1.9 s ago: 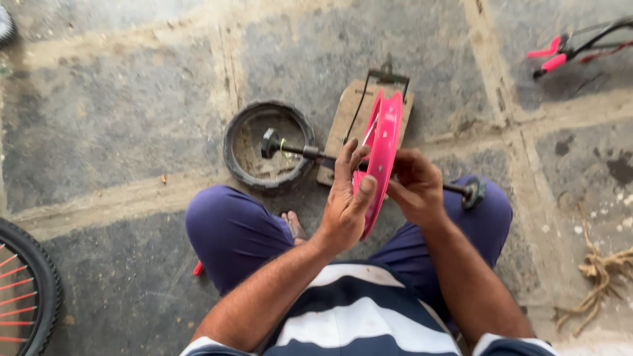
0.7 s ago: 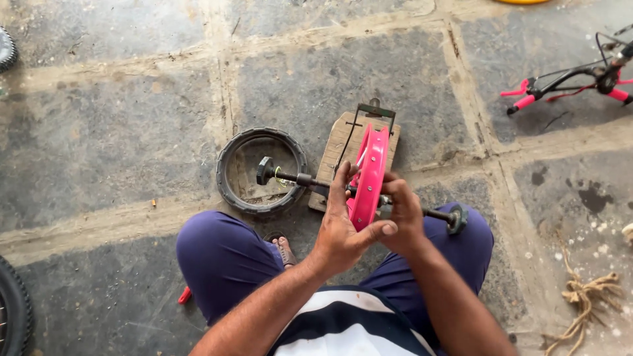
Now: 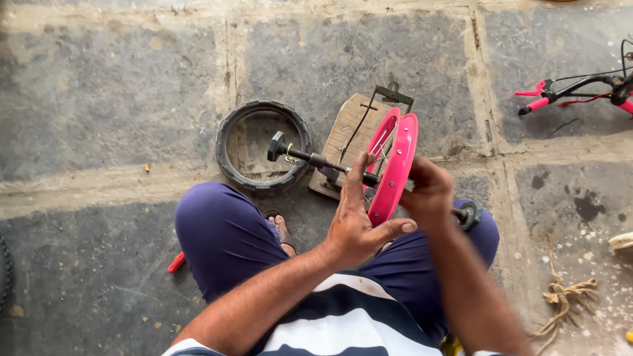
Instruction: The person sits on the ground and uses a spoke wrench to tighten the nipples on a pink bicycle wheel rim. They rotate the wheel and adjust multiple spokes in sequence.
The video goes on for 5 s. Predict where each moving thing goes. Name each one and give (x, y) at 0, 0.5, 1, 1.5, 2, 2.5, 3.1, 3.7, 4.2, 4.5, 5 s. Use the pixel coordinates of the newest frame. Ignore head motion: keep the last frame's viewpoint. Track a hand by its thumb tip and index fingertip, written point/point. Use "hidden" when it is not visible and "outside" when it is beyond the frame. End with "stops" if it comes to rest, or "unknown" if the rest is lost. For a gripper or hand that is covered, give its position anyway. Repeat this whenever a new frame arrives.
small metal spoke wrench: (408, 185) (408, 186) (407, 187) (411, 181) hidden hidden (403, 198) (402, 196) (401, 195) (404, 195) (409, 193)
left hand: (410, 229)/(357, 153) (409, 228)/(355, 154) (406, 229)/(354, 157) (409, 207)/(381, 137) (397, 233)/(361, 163) (400, 229)/(373, 166) (404, 235)/(366, 164) (398, 236)/(359, 167) (400, 231)/(359, 161) stops
right hand: (381, 183)/(389, 170) (405, 173)/(392, 170) (381, 183)/(395, 167) (417, 194)/(420, 181) (394, 195)/(380, 174) (395, 201)/(393, 187) (375, 199)/(378, 177) (403, 201)/(377, 183) (381, 187)/(393, 178) (399, 189)/(384, 166) (378, 187)/(394, 175)

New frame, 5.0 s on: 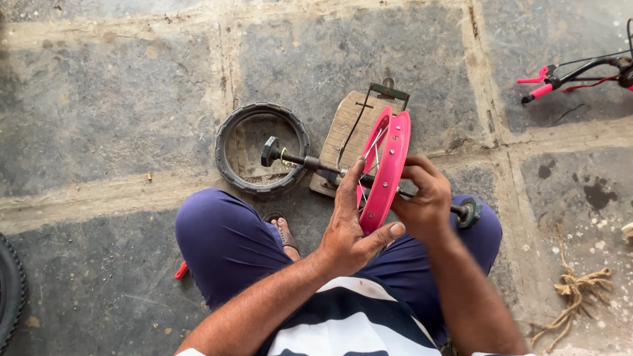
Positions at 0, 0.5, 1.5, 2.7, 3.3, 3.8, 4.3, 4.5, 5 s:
left hand: (400, 230)/(357, 161) (401, 232)/(356, 161) (400, 238)/(349, 163) (401, 236)/(351, 162) (401, 237)/(355, 165) (401, 236)/(354, 164) (399, 236)/(354, 159) (405, 215)/(371, 145) (396, 239)/(376, 166)
right hand: (374, 187)/(389, 175) (396, 197)/(390, 174) (384, 198)/(370, 174) (402, 184)/(385, 168) (371, 184)/(386, 179) (399, 199)/(382, 179) (373, 212)/(391, 177) (398, 201)/(415, 175) (405, 213)/(414, 189)

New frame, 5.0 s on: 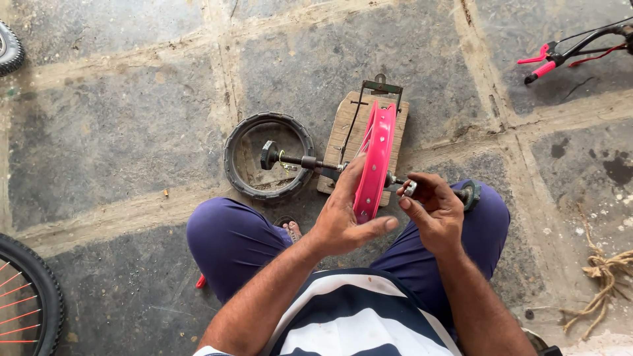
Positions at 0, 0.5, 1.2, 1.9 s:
pink bicycle wheel rim: (375, 166) (376, 167) (366, 172) (357, 171)
small metal spoke wrench: (409, 188) (410, 183) (393, 197) (379, 209)
left hand: (392, 225)/(368, 157) (385, 228)/(370, 173) (342, 199)/(342, 183) (360, 208)/(359, 187)
right hand: (404, 201)/(411, 178) (407, 196)/(421, 173) (371, 208)/(360, 206) (364, 206)/(363, 196)

